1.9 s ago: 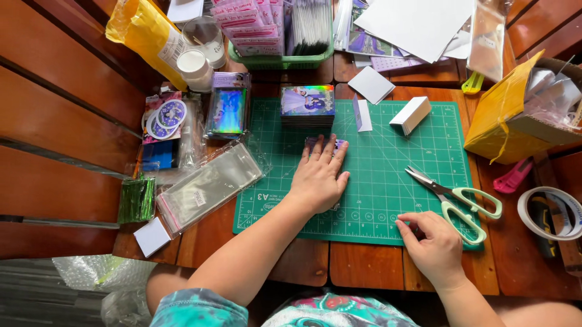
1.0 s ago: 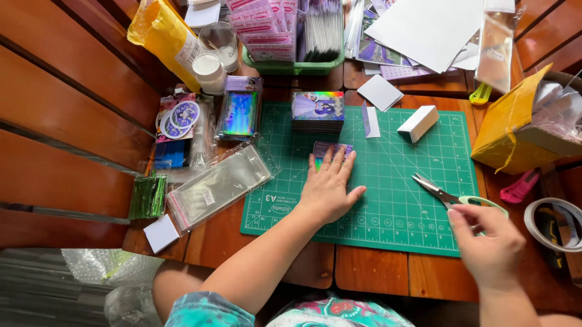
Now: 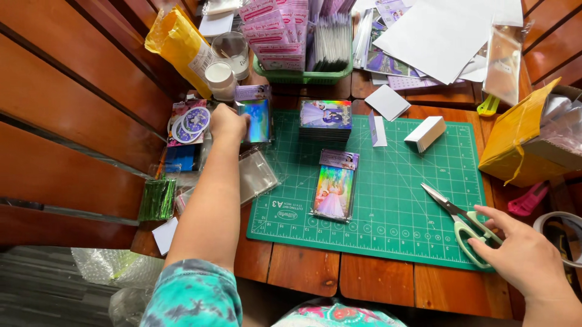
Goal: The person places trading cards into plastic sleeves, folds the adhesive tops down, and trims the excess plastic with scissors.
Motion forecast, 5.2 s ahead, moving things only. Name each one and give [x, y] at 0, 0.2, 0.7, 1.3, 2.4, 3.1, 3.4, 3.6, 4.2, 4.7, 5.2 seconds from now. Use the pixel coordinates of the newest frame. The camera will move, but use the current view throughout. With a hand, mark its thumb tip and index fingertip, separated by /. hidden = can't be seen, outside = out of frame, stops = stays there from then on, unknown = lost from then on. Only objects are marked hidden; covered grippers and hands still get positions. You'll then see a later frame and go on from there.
scissors with pale green handles: [461, 216] [462, 215] [461, 215] [438, 196] [412, 194] [407, 195] [405, 196] [405, 195] [404, 195] [404, 196] [450, 214]
sleeved holographic card with purple header: [254, 115] [254, 115] [233, 92] [327, 136] [346, 142] [350, 144] [353, 146] [354, 146] [354, 146] [354, 146] [344, 165]
left hand: [249, 116]/[234, 115] [240, 115]/[238, 117] [219, 91]/[216, 94] [328, 138]/[327, 130] [347, 142]/[347, 132] [351, 145]/[350, 133] [354, 146]/[354, 137] [354, 145]/[354, 135] [355, 146]/[354, 137] [355, 146]/[353, 138] [346, 166]/[330, 136]
right hand: [474, 243]/[477, 209] [474, 242]/[477, 212] [476, 242]/[476, 212] [444, 219]/[450, 185] [413, 219]/[421, 180] [407, 218]/[415, 181] [404, 216]/[412, 182] [404, 216]/[412, 182] [405, 217]/[412, 183] [403, 222]/[411, 181] [442, 244]/[459, 202]

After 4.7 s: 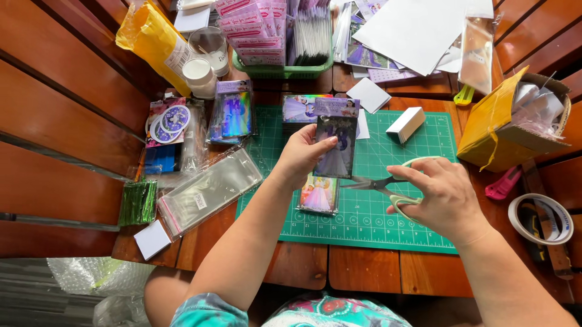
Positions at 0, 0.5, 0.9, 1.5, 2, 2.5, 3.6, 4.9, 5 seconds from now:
scissors with pale green handles: [386, 185] [430, 201] [430, 203] stops
sleeved holographic card with purple header: [336, 139] [327, 158] [323, 176] [320, 177] [319, 178] [320, 177] [322, 179] [322, 182] [322, 211]
left hand: [336, 139]/[335, 131] [329, 159]/[313, 130] [320, 165]/[301, 138] [348, 168]/[344, 145] [348, 169]/[345, 145] [353, 174]/[345, 143] [336, 158]/[330, 151] [343, 183]/[327, 169] [337, 173]/[331, 161]
right hand: [387, 211]/[393, 171] [424, 230]/[438, 189] [422, 228]/[439, 193] stops

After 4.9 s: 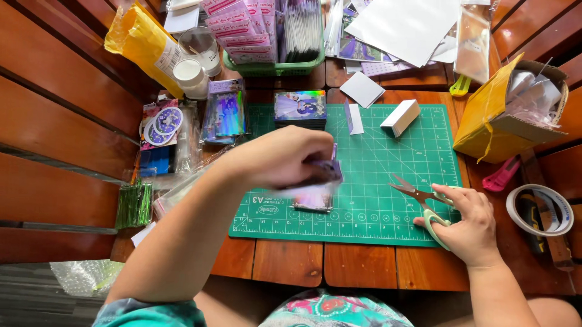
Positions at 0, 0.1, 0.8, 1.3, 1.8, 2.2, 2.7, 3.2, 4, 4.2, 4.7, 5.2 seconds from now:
sleeved holographic card with purple header: [314, 178] [317, 206] [312, 182] [315, 176] [309, 166] [287, 178] stops
sleeved holographic card with purple header: [227, 109] [227, 109] [227, 109] [227, 109] [227, 109] [227, 109] [228, 105] [229, 106] [221, 100] [225, 107] [202, 92] [202, 84]
sleeved card with purple header and black back: hidden hidden hidden hidden hidden hidden hidden hidden hidden hidden [219, 94] [240, 111]
left hand: [332, 179]/[315, 166] [326, 168]/[320, 157] [309, 155]/[330, 146] [313, 149]/[335, 131] [349, 181]/[339, 146] [250, 105]/[242, 94] [238, 111]/[209, 105] [216, 111]/[211, 112] [210, 92]/[202, 100] [210, 102]/[211, 105] [181, 91]/[181, 95] [197, 84]/[193, 85]

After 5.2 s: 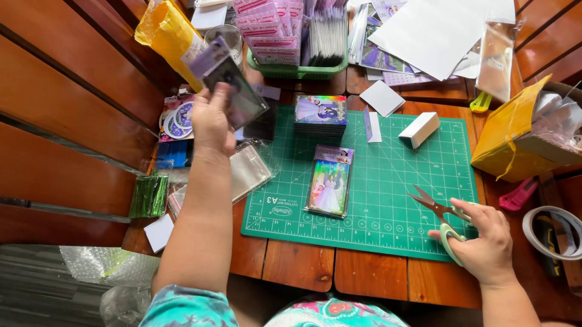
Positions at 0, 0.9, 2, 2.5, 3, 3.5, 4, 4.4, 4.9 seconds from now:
scissors with pale green handles: [444, 213] [417, 206] stops
sleeved holographic card with purple header: [228, 84] [349, 148] [351, 146] stops
left hand: [224, 83]/[219, 84] [356, 162]/[349, 137] [359, 161]/[351, 137] stops
right hand: [433, 232]/[454, 202] [414, 232]/[426, 191] stops

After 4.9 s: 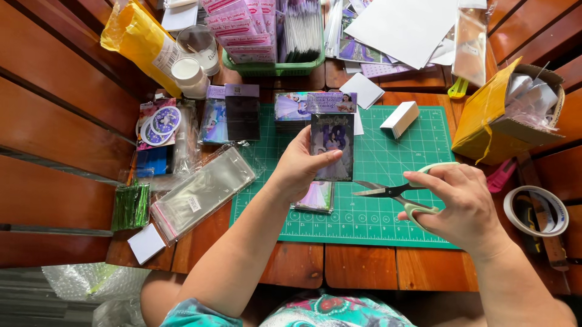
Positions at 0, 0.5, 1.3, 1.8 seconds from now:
right hand: [398, 216]/[408, 176] [402, 213]/[416, 174] [395, 214]/[409, 176] [388, 214]/[396, 179]

